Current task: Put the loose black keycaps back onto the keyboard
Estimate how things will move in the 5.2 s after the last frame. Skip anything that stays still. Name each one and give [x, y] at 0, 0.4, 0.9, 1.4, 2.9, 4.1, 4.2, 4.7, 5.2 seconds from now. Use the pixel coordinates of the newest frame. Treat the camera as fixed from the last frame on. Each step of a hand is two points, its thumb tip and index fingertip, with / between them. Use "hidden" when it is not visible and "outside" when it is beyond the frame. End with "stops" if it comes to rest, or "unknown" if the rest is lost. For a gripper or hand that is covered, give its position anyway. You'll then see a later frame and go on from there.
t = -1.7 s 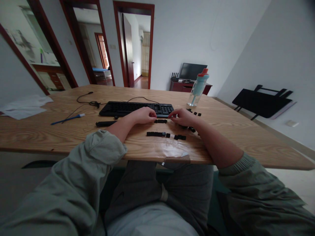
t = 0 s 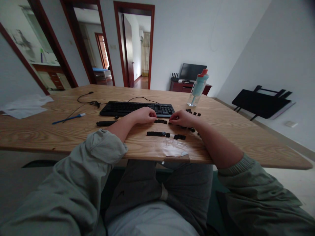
left hand: [155, 120]/[156, 120] [154, 120]/[156, 120] [154, 120]/[156, 120] [154, 120]/[155, 120] [156, 120]/[156, 120] [156, 120]/[156, 120] [156, 120]/[156, 120] [156, 120]/[157, 120] [172, 121]/[172, 119]
right hand: [171, 122]/[170, 123] [173, 122]/[169, 121] [173, 120]/[168, 119] [170, 122]/[169, 123] [176, 122]/[175, 122] [176, 125]/[173, 124] [176, 125]/[173, 124] [175, 122]/[173, 122] [179, 111]/[177, 112]

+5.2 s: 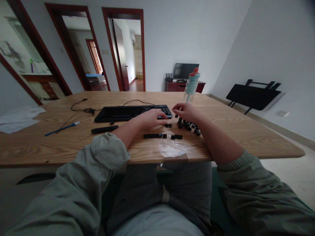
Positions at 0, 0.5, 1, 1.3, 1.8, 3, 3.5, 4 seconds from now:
black keycap: hidden hidden hidden hidden hidden [157, 112] [156, 115] [152, 121]
black keycap: hidden hidden hidden hidden hidden [161, 113] [160, 117] [160, 122]
left hand: [167, 122]/[168, 120] [167, 127]/[169, 128] [152, 125]/[154, 126] [145, 124]/[146, 124] [142, 124]/[144, 123] [161, 116]/[162, 113] [157, 118]/[159, 115] [151, 124]/[154, 122]
right hand: [174, 111]/[172, 112] [175, 109]/[174, 110] [182, 106]/[180, 106] [181, 109]/[179, 107] [176, 116]/[175, 112] [161, 115]/[158, 115] [161, 121]/[158, 119] [163, 124]/[158, 121]

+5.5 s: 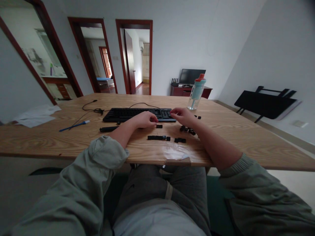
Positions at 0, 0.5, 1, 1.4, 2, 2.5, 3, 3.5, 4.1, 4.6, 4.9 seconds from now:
black keycap: [161, 127] [161, 126] [155, 126] [152, 126] [152, 126] [152, 126] hidden hidden hidden hidden hidden
black keycap: hidden hidden hidden hidden [164, 117] [161, 120] [158, 126] stops
black keycap: hidden hidden hidden hidden hidden [165, 120] [167, 124] stops
left hand: [156, 125]/[157, 124] [161, 127]/[161, 125] [154, 127]/[155, 127] [152, 126]/[152, 126] [166, 121]/[167, 117] [159, 123]/[160, 121] [158, 124]/[159, 124] stops
right hand: [171, 116]/[169, 116] [189, 116]/[187, 116] unknown

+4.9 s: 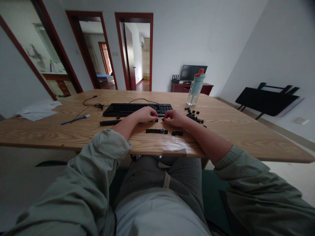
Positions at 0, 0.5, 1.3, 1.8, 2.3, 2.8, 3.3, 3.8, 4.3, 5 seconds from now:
black keycap: [163, 120] [161, 119] hidden hidden [152, 122] hidden hidden hidden hidden hidden
left hand: [156, 120]/[157, 119] [157, 118]/[160, 117] [159, 122]/[160, 121] [146, 120]/[148, 119] [153, 120]/[151, 119] [145, 121]/[148, 121] [148, 120]/[149, 120] [150, 120]/[150, 119] [151, 118]/[152, 117] [157, 117]/[157, 115]
right hand: [165, 121]/[165, 120] [162, 120]/[161, 121] [195, 106]/[193, 107] [198, 109]/[196, 109] [192, 112]/[190, 113] [190, 112]/[189, 113] [188, 113]/[186, 113] [187, 112]/[186, 111] [182, 126]/[177, 120] [175, 117]/[170, 113]

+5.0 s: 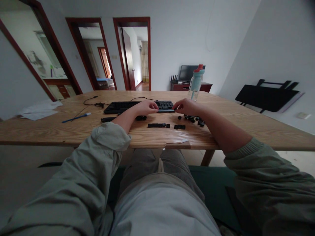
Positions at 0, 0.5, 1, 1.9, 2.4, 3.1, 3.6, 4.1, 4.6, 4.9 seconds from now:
black keycap: hidden [163, 108] [160, 114] stops
black keycap: hidden [165, 108] [167, 115] [167, 112] [165, 115] stops
right hand: [176, 112]/[171, 109] [164, 112]/[159, 106] [169, 114]/[165, 113] [169, 115]/[166, 113] [169, 118]/[165, 117] [167, 115]/[167, 115] [167, 116]/[166, 116] [164, 115]/[163, 116] [175, 113]/[172, 113] [179, 114]/[177, 114]

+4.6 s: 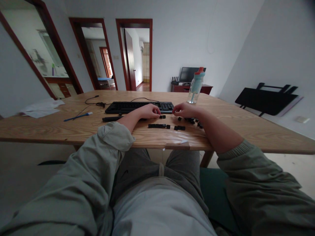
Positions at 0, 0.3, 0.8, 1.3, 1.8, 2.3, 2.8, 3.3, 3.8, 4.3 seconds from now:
black keycap: [179, 119] [179, 119] [178, 118] [168, 117] stops
right hand: [175, 114]/[172, 114] [179, 116]/[177, 116] [177, 120]/[177, 119] [168, 116]/[167, 117] [178, 113]/[177, 113] [186, 115]/[184, 115] [173, 115]/[173, 114] [178, 116]/[179, 115] [172, 121]/[173, 119] [173, 115]/[172, 114]

